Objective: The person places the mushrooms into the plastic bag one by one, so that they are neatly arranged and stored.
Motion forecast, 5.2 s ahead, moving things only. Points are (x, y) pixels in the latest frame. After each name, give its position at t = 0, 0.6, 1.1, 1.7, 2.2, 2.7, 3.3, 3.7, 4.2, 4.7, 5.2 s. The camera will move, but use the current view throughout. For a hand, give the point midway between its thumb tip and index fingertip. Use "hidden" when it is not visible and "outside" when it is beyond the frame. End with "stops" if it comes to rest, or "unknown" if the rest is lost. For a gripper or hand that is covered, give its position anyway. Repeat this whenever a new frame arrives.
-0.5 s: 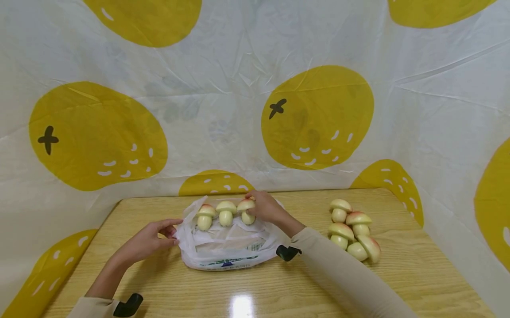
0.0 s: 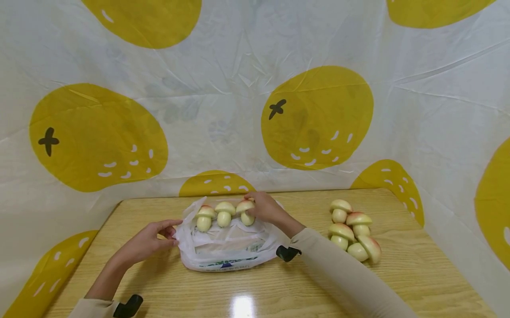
cream toy mushroom with reddish cap: (340, 211) (340, 211) (340, 211) (340, 211) (340, 211) (340, 211) (340, 211) (337, 211) (330, 211) (323, 209) (322, 209)
right hand: (251, 206) (256, 207) (263, 203) (282, 200) (303, 200) (322, 200) (341, 199) (342, 202) (334, 204) (328, 204) (326, 205)

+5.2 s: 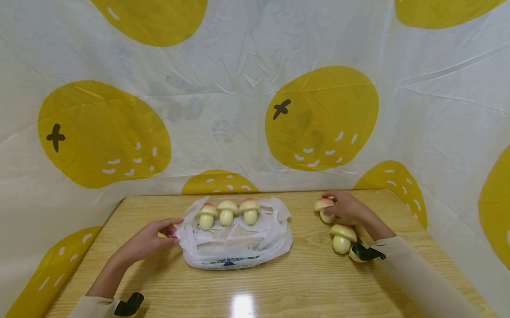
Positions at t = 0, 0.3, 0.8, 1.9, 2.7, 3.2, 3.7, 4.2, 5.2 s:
cream toy mushroom with reddish cap: (325, 209) (326, 210) (321, 203) (292, 192) (264, 199) (260, 206) (266, 207) stops
right hand: (329, 205) (329, 205) (323, 198) (296, 188) (267, 194) (262, 202) (269, 203) (272, 203) (275, 204)

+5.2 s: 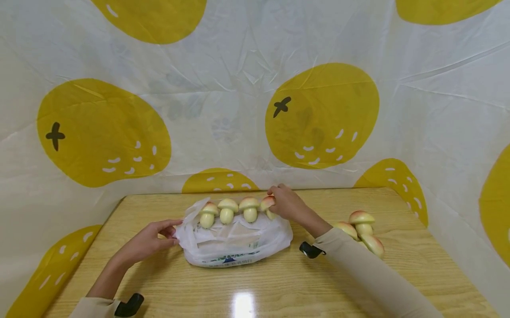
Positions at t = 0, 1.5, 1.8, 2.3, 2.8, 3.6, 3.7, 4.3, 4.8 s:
right hand: (275, 203) (282, 200) (287, 203) (301, 209) (317, 215) (335, 224) (337, 224) (339, 230) (337, 230)

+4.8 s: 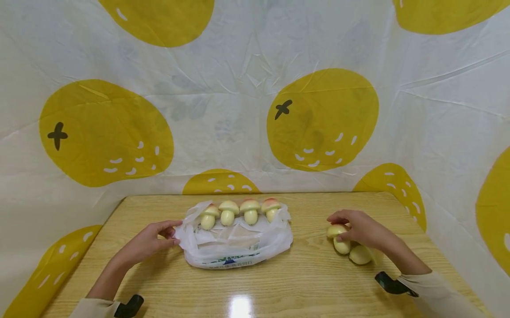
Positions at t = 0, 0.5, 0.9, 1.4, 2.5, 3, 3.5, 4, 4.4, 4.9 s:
cream toy mushroom with reddish cap: (339, 238) (335, 237) (333, 235) (332, 235) (331, 227) (320, 223) (315, 222) (310, 220) (300, 216) (283, 216)
cream toy mushroom with reddish cap: hidden hidden hidden hidden hidden (402, 247) hidden hidden hidden (400, 271)
right hand: (337, 232) (337, 233) (335, 232) (334, 232) (332, 225) (323, 220) (319, 219) (313, 217) (301, 214) (284, 215)

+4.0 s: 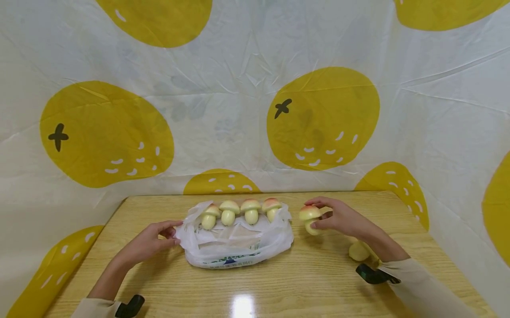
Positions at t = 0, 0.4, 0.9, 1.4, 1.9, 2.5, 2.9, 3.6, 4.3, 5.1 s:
cream toy mushroom with reddish cap: (311, 219) (300, 216) (283, 215) (270, 216) (254, 217) (239, 220) (231, 223) (217, 230) (207, 234) (205, 239)
right hand: (314, 216) (302, 214) (285, 214) (270, 214) (254, 216) (240, 218) (232, 221) (218, 228) (209, 231) (210, 236)

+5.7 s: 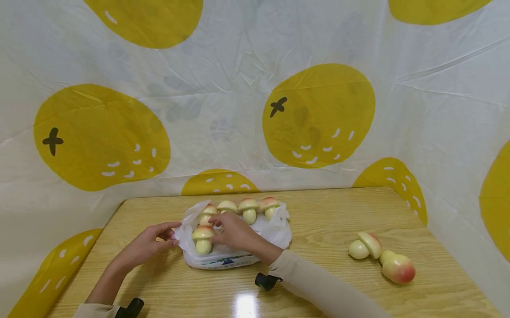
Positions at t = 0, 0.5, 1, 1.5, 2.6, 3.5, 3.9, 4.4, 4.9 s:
right hand: (214, 234) (228, 229) (252, 222) (279, 218) (328, 227) (362, 231) (379, 238) (389, 249) (394, 248)

